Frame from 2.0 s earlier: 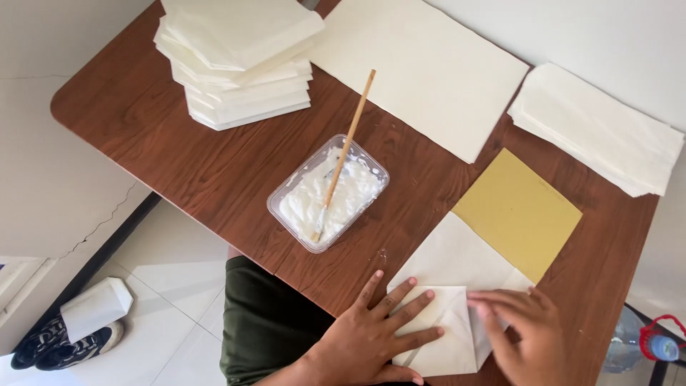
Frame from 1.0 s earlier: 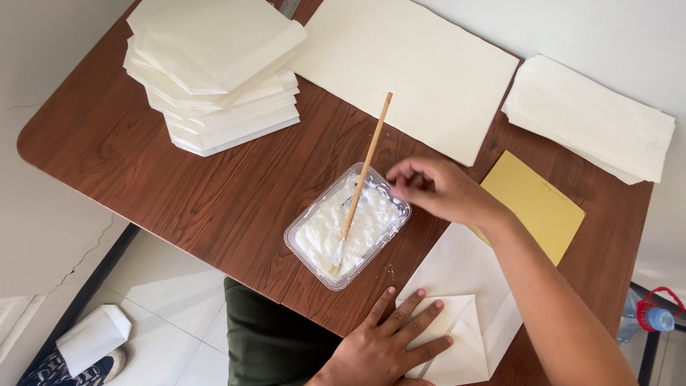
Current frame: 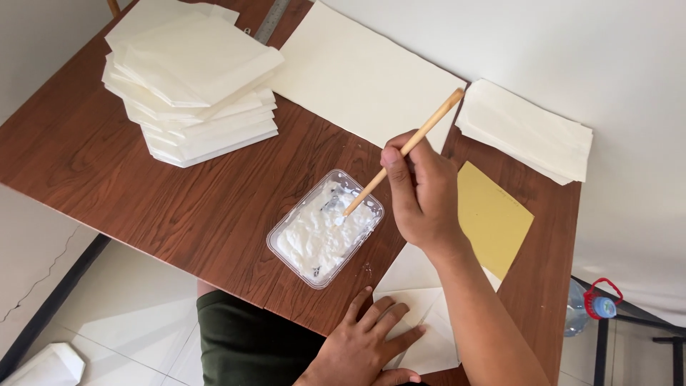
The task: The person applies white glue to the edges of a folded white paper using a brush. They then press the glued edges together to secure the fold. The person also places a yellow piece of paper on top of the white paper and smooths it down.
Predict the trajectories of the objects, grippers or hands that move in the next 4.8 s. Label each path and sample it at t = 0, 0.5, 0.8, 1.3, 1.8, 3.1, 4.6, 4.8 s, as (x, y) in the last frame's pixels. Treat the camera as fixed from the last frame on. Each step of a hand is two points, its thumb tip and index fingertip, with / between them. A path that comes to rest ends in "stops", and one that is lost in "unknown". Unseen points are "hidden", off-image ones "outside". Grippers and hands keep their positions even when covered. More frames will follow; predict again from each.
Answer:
wooden glue brush: (401, 154) (473, 172) (562, 238) (570, 290) (574, 292) (549, 275) (581, 284) (574, 280)
folded white paper bag: (427, 300) (436, 301) (443, 297) (446, 293) (445, 294) (445, 297) (444, 303) (443, 303)
left hand: (420, 378)/(425, 328) (419, 373)/(426, 325) (427, 383)/(430, 332) (433, 377)/(427, 324) (434, 372)/(428, 323) (435, 368)/(431, 323) (427, 357)/(426, 325) (415, 349)/(428, 324)
right hand: (392, 150)/(387, 163) (471, 168)/(452, 173) (594, 229)/(562, 235) (590, 287)/(561, 289) (596, 287)/(563, 290) (563, 268)/(538, 274) (602, 281)/(568, 283) (594, 273)/(563, 282)

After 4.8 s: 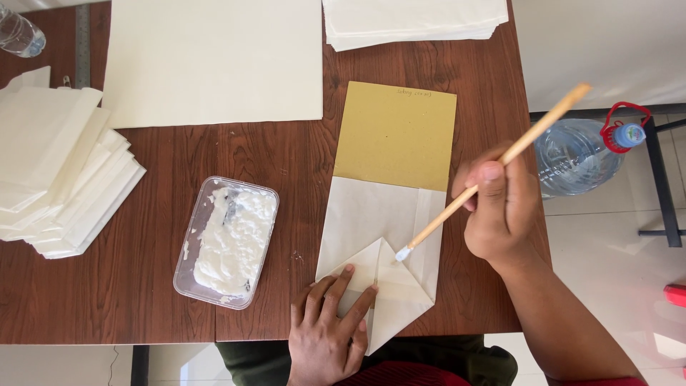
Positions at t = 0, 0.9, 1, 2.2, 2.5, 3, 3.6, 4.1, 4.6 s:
wooden glue brush: (493, 173) (513, 176) (488, 185) (195, 192) (204, 195) stops
folded white paper bag: (382, 257) (381, 256) (381, 255) (343, 277) (346, 276) (385, 259) (393, 256) stops
yellow card sheet: (396, 135) (396, 135) (396, 135) (396, 135) (396, 135) (379, 134) (383, 137) stops
left hand: (363, 321)/(374, 287) (353, 320)/(373, 288) (352, 319)/(373, 288) (346, 330)/(352, 307) (328, 321)/(336, 307) (357, 273)/(354, 249) (364, 267)/(365, 266) (364, 275)/(371, 272) (363, 283)/(363, 274)
right hand: (490, 165)/(473, 186) (514, 173)/(490, 188) (494, 179)/(472, 190) (125, 192)/(175, 198) (197, 197)/(206, 162) (418, 274)/(416, 255) (422, 262)/(418, 249) (422, 273)/(417, 267) (429, 273)/(416, 275)

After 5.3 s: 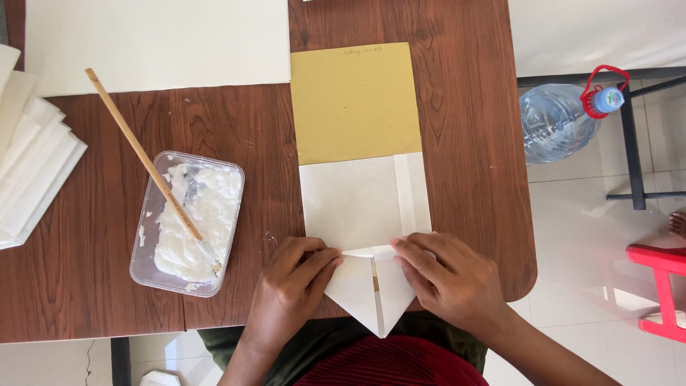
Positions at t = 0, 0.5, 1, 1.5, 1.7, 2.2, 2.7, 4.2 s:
left hand: (336, 258)/(336, 250) (336, 258)/(337, 250) (337, 259)/(342, 240) (338, 260)/(338, 251) (334, 264)/(346, 255) (338, 263)/(345, 258) (332, 263)/(348, 259) (347, 285)/(345, 259)
right hand: (405, 250)/(397, 247) (409, 243)/(395, 249) (402, 260)/(391, 260) (409, 256)/(394, 259) (408, 259)/(394, 259) (405, 260)/(395, 261) (411, 263)/(399, 250) (420, 252)/(407, 239)

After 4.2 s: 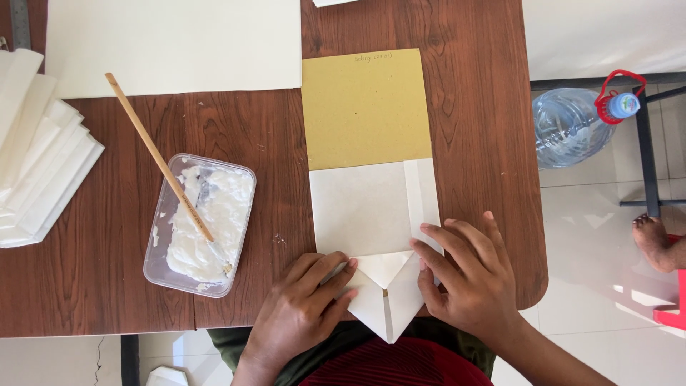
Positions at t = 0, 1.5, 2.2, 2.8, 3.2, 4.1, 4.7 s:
wooden glue brush: (168, 174) (168, 174) (168, 174) (168, 174) (168, 174) (180, 174) (161, 133)
folded white paper bag: (377, 242) (382, 244) (387, 263) (386, 277) (383, 277) (354, 265) (353, 263)
left hand: (355, 289)/(354, 263) (357, 312)/(388, 285) (360, 320)/(383, 286) (372, 347)/(374, 288) (330, 369)/(320, 339) (321, 301)/(307, 266) (322, 293)/(308, 265)
right hand: (428, 258)/(416, 245) (413, 316)/(401, 271) (403, 332)/(402, 279) (432, 305)/(414, 262) (437, 348)/(430, 376) (115, 162)/(139, 175) (94, 190)/(122, 182)

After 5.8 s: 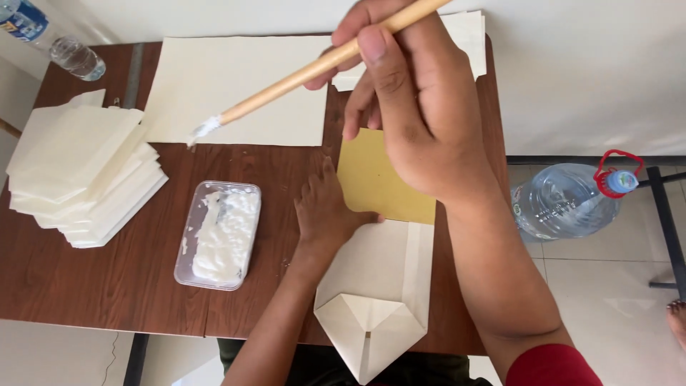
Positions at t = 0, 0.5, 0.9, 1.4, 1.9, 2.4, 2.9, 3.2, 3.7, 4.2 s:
wooden glue brush: (322, 66) (379, 32) (398, 51) (519, 293) (467, 332) (477, 337) (482, 341) (485, 342) (485, 348) (488, 347)
folded white paper bag: (377, 293) (355, 204) (362, 200) (355, 202) stops
yellow card sheet: (381, 182) (336, 85) (342, 101) stops
left hand: (384, 221)/(321, 157) (335, 115)/(295, 109) (353, 222)/(358, 209) (348, 249)/(358, 214) (347, 248)/(357, 214) (346, 248)/(356, 212) (347, 247)/(356, 212) (345, 246)/(357, 212) (341, 240)/(358, 211) (351, 245)/(361, 212)
right hand: (370, 33)/(346, 50) outside/(471, 33) (572, 48)/(527, 88) (479, 291)/(488, 279) (451, 339)/(455, 325) (448, 331)/(449, 319) (447, 329)/(447, 316) (468, 345)/(479, 333) (457, 341)/(466, 329) (463, 339)/(465, 326)

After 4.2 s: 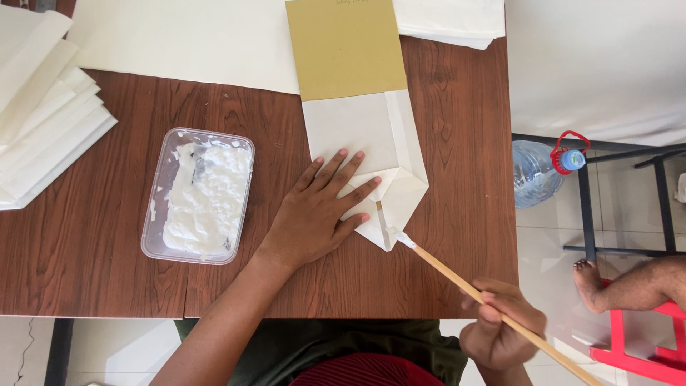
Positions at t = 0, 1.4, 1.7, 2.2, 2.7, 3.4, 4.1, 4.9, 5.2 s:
wooden glue brush: (499, 313) (522, 314) (537, 316) (532, 318) (512, 311) (537, 322) (527, 242) (197, 136) (199, 145)
folded white paper bag: (367, 164) (369, 163) (369, 163) (369, 162) (372, 161) (373, 162) (368, 178) (356, 234) (352, 245)
yellow card sheet: (346, 45) (346, 45) (346, 45) (346, 45) (346, 45) (346, 45) (344, 52) (334, 107) (331, 118)
left hand: (367, 213)/(377, 178) (368, 213)/(386, 186) (368, 213)/(386, 186) (368, 212)/(387, 186) (370, 213)/(389, 184) (370, 214)/(389, 185) (365, 227)/(367, 202) (362, 337)/(361, 257) (344, 319)/(348, 278)
right hand: (489, 308)/(485, 295) (502, 301)/(493, 286) (501, 296)/(498, 289) (507, 307)/(504, 294) (487, 299)/(484, 284) (510, 304)/(497, 296) (544, 251)/(542, 237) (173, 145)/(192, 142) (355, 214)/(352, 213)

